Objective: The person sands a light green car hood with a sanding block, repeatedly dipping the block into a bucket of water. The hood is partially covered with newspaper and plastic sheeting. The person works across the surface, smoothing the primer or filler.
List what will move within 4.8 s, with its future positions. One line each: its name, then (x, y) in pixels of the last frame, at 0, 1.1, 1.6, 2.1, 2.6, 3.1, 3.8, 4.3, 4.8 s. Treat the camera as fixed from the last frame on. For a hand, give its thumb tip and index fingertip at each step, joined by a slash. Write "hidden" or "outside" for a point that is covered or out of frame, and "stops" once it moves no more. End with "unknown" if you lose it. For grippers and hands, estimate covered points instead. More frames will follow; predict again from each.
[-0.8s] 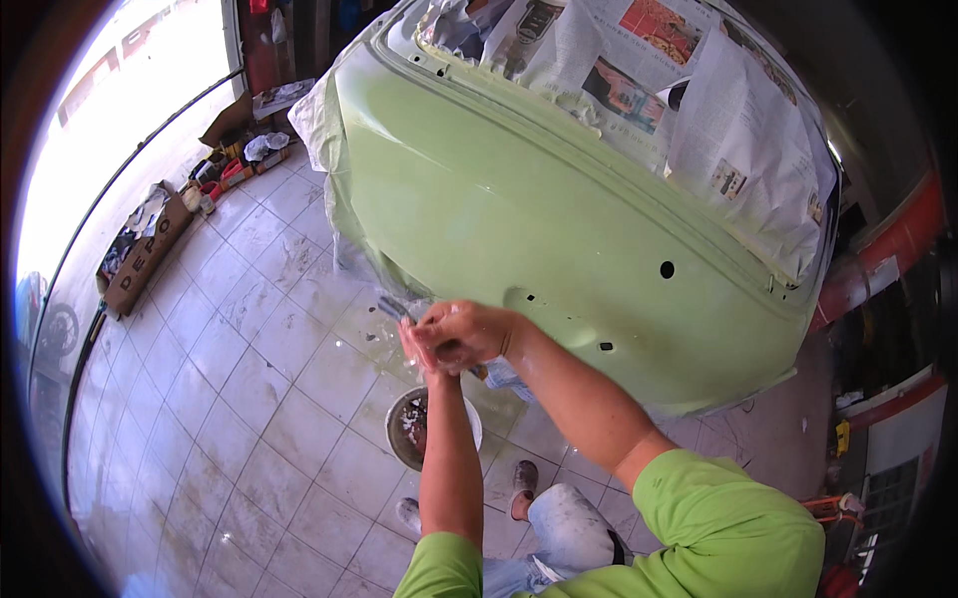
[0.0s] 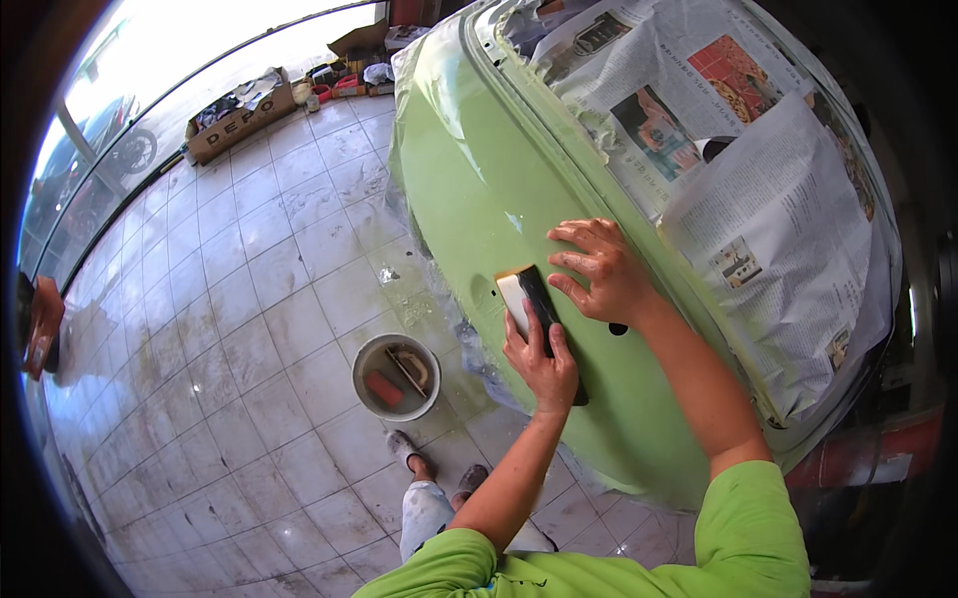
black and white sanding block: (537, 329) (492, 253) (483, 237) (496, 249) (491, 220) (487, 212) (445, 230) (431, 234) (457, 272)
left hand: (557, 328)/(528, 302) (491, 242)/(474, 223) (493, 225)/(471, 208) (514, 243)/(490, 220) (514, 234)/(498, 203) (500, 214)/(484, 189) (446, 218)/(432, 210) (430, 222)/(419, 212) (463, 265)/(446, 248)
right hand: (553, 281)/(557, 263) (545, 283)/(554, 268) (553, 282)/(557, 265) (556, 280)/(557, 264) (560, 281)/(559, 261) (565, 283)/(564, 264) (569, 280)/(568, 261) (570, 267)/(571, 253) (576, 264)/(580, 248)

